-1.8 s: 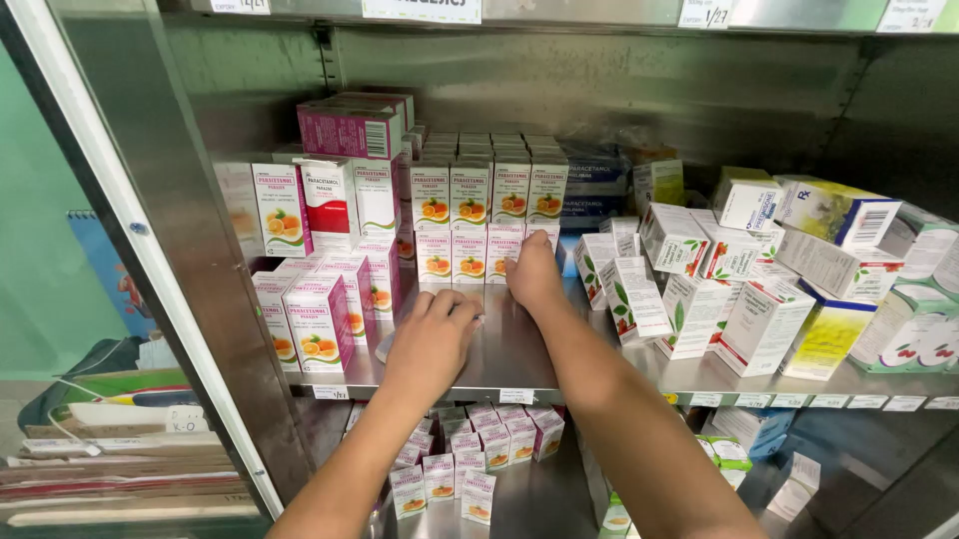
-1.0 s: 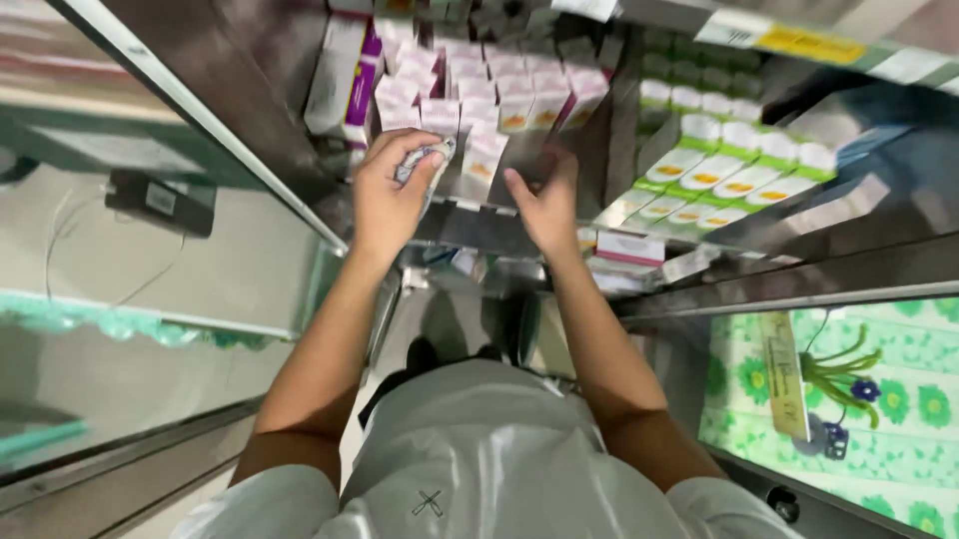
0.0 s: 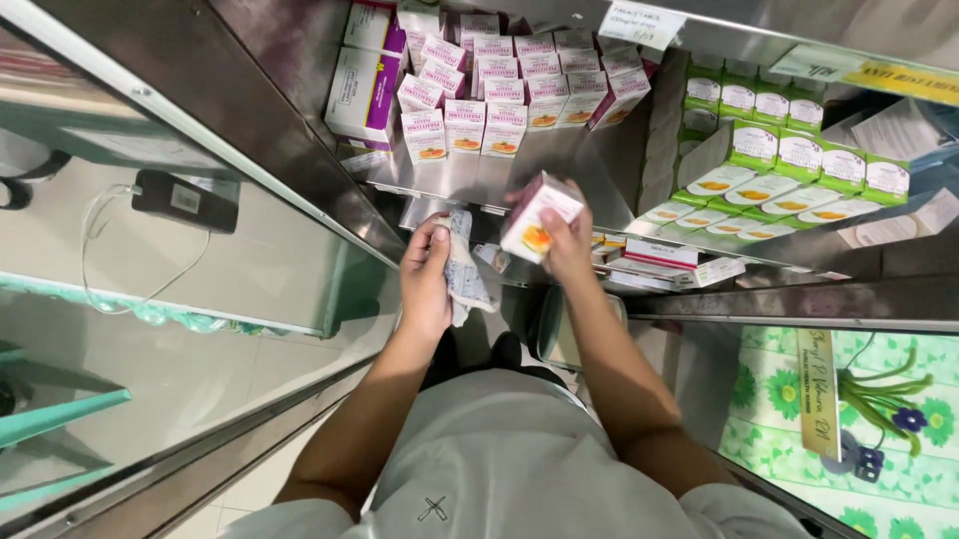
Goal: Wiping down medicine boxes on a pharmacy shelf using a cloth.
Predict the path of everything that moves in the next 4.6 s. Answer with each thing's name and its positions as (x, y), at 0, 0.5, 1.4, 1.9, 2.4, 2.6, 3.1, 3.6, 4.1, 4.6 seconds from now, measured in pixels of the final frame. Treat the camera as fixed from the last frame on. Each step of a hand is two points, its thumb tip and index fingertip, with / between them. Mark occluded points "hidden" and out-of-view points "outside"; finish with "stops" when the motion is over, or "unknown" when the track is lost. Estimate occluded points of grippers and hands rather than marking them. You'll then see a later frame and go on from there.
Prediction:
grey-white patterned cloth: (465, 269) (583, 365) (612, 397) (610, 415) (580, 397) (590, 368) (598, 382) (623, 407) (624, 435) (605, 431)
pink and white paracetamol box: (541, 219) outside outside outside outside outside (630, 538) outside outside outside
left hand: (444, 229)/(445, 211) (591, 385)/(601, 362) (618, 424)/(638, 407) (612, 437)/(632, 428) (578, 418)/(593, 411) (603, 398)/(618, 381) (597, 406)/(611, 393) (628, 440)/(641, 417) (627, 454)/(648, 444) (608, 458)/(625, 442)
right hand: (538, 208)/(558, 176) (640, 350)/(581, 291) (684, 383)/(579, 313) (717, 390)/(607, 306) (700, 384)/(582, 312) (633, 346)/(579, 321) (615, 348)/(565, 311) (635, 354)/(574, 308) (654, 356)/(590, 293) (654, 350)/(593, 286)

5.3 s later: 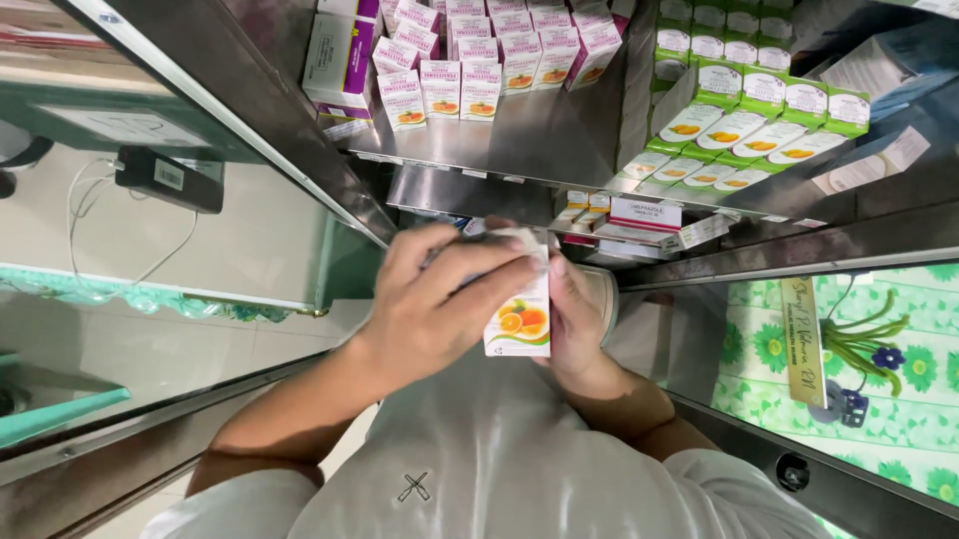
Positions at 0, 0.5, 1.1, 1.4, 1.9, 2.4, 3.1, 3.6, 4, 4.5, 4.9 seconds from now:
grey-white patterned cloth: (512, 249) (535, 247) (556, 309) (520, 244) (557, 302) (554, 269) (554, 264) (525, 247) (522, 253) (552, 302) (522, 303)
pink and white paracetamol box: (518, 299) (524, 298) (534, 275) (524, 296) (550, 258) (537, 286) (539, 285) (510, 294) (539, 303) (516, 262) (527, 277)
left hand: (522, 284)/(540, 267) (536, 276)/(554, 266) (559, 328)/(577, 316) (527, 280)/(543, 262) (557, 323)/(571, 311) (549, 294)/(564, 284) (552, 290)/(566, 280) (526, 263)/(534, 245) (526, 292)/(537, 266) (550, 326)/(555, 307) (520, 317)/(529, 307)
right hand: (558, 275)/(509, 236) (565, 266)/(516, 233) (582, 251)/(518, 205) (563, 261)/(511, 226) (622, 245)/(556, 191) (606, 263)/(534, 191) (604, 261)/(534, 192) (488, 331)/(488, 318) (493, 328)/(525, 280) (495, 262)/(494, 210) (491, 344)/(537, 249)

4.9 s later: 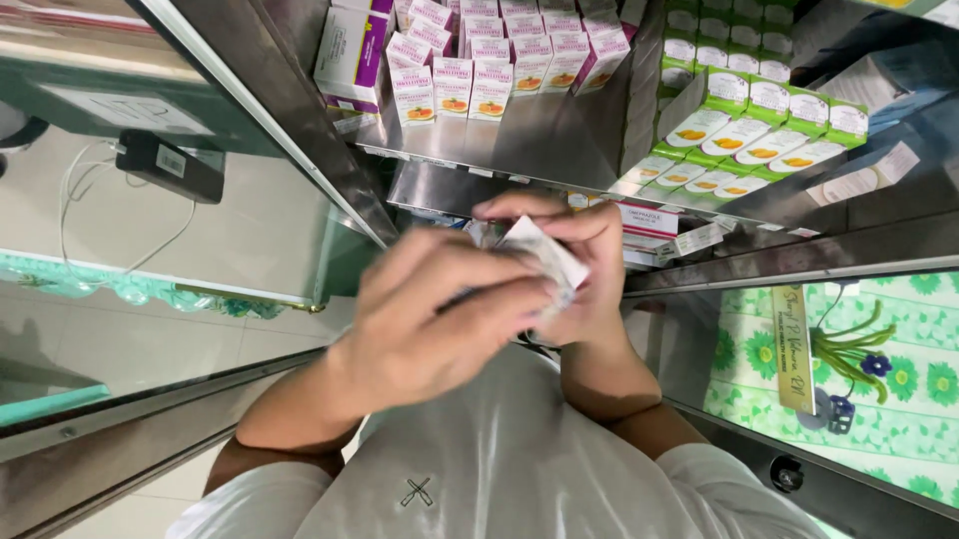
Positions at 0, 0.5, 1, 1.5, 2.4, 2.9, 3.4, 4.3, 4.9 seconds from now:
grey-white patterned cloth: (539, 284) (543, 191) (545, 232) (567, 227) (571, 68) outside outside (432, 136) (412, 128)
pink and white paracetamol box: (542, 260) (535, 272) (531, 273) (523, 291) (680, 5) outside outside hidden hidden
pink and white paracetamol box: (490, 90) (490, 90) (490, 90) (490, 90) (490, 90) (490, 90) (490, 90) (490, 90) (483, 18)
left hand: (536, 299)/(547, 287) (551, 217)/(562, 198) (542, 262)/(561, 249) (565, 243)/(583, 229) (572, 107)/(584, 73) outside outside (445, 139)/(439, 113) (432, 123)/(396, 88)
right hand: (506, 326)/(552, 234) (607, 192)/(512, 166) (566, 222)/(524, 217) (552, 270)/(515, 242) (685, 25)/outside outside outside (504, 126)/(542, 104) (483, 101)/(513, 66)

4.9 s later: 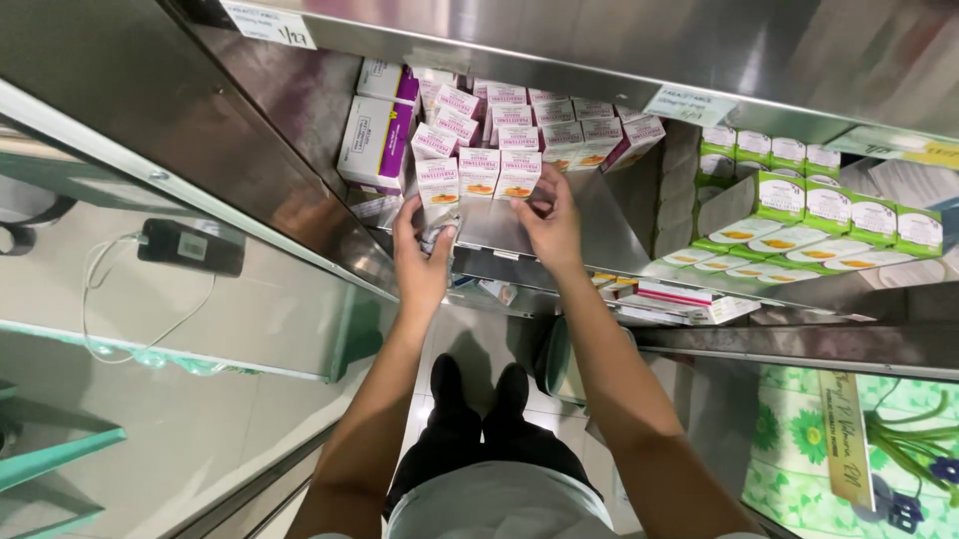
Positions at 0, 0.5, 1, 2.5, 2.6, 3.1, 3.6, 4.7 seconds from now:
grey-white patterned cloth: (435, 235) (473, 347) (621, 500) (581, 536) (581, 511) (621, 527) (638, 513) (616, 531)
pink and white paracetamol box: (518, 175) (569, 344) outside outside outside outside outside outside
left hand: (455, 230)/(419, 198) (471, 316)/(467, 296) (618, 531)/(629, 515) outside outside/(604, 531) outside outside/(673, 531) outside
right hand: (505, 202)/(536, 168) (569, 258)/(565, 244) (664, 409)/(598, 356) (676, 488)/(587, 397) (654, 487)/(577, 421) (674, 471)/(595, 430) (693, 454)/(636, 483) (709, 434)/(608, 385)

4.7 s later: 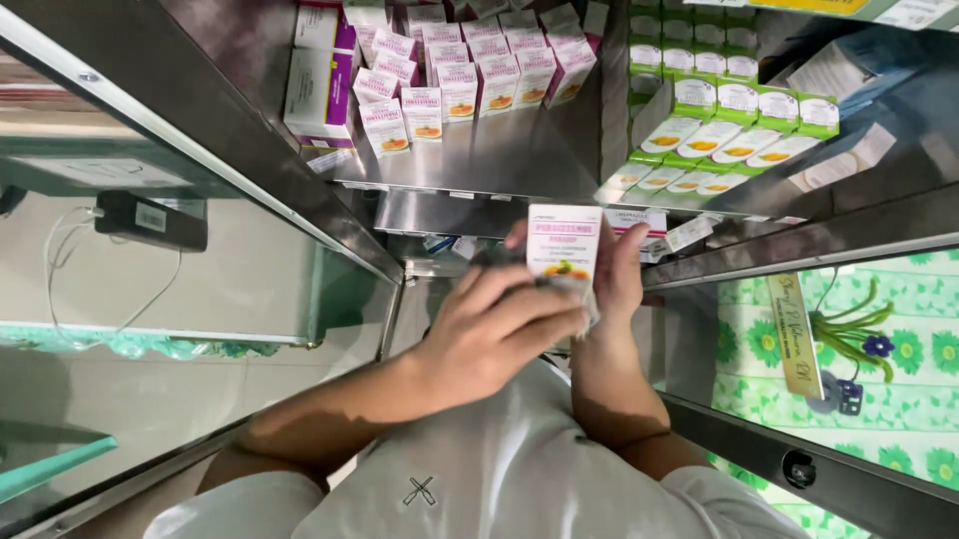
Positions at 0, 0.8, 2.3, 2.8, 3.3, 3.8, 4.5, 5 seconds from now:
grey-white patterned cloth: (557, 293) (540, 239) (550, 288) (542, 302) (548, 304) (549, 316) (559, 267) (544, 239)
pink and white paracetamol box: (562, 262) (533, 271) (536, 267) (531, 259) (539, 259) (543, 247) (549, 267) (547, 282)
left hand: (570, 330)/(586, 314) (532, 277)/(554, 249) (561, 317)/(580, 302) (556, 321)/(567, 309) (557, 325)/(571, 314) (554, 341)/(568, 330) (553, 291)/(570, 281) (548, 269)/(563, 261)
right hand: (646, 232)/(556, 210) (598, 231)/(530, 214) (598, 243)/(536, 223) (579, 240)/(524, 226) (588, 246)/(528, 217) (578, 230)/(535, 172) (628, 261)/(550, 195) (629, 275)/(560, 199)

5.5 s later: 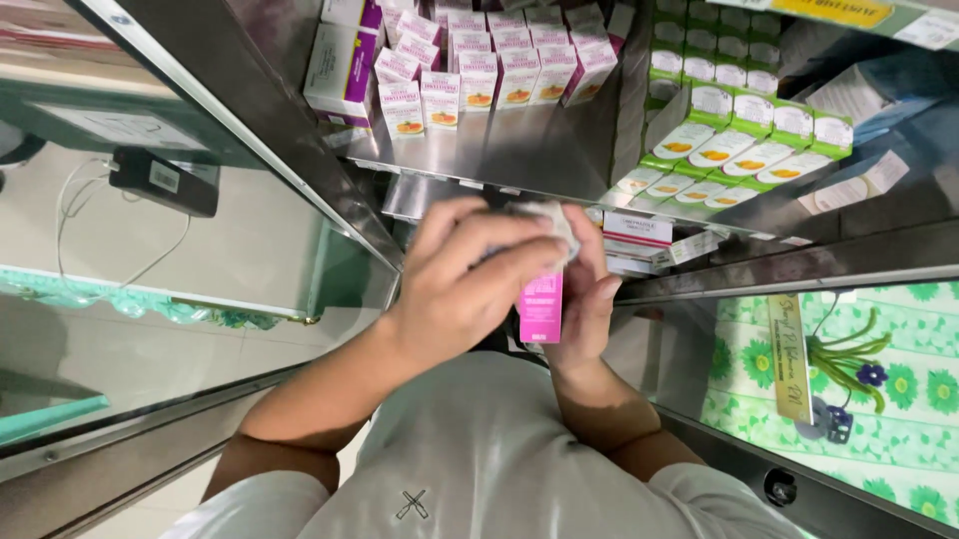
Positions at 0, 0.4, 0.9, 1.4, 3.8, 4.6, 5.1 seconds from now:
grey-white patterned cloth: (545, 232) (559, 294) (561, 300) (556, 298) (482, 223) (539, 216) (553, 228)
pink and white paracetamol box: (541, 286) (547, 276) (540, 268) (543, 259) (534, 191) (546, 235) (534, 256)
left hand: (547, 257)/(565, 246) (555, 313)/(565, 309) stops
right hand: (620, 286)/(562, 211) (625, 273)/(558, 205) (590, 253)/(550, 200) (575, 247)/(558, 189) (538, 184)/(532, 154) (594, 225)/(556, 172) (604, 247)/(567, 195)

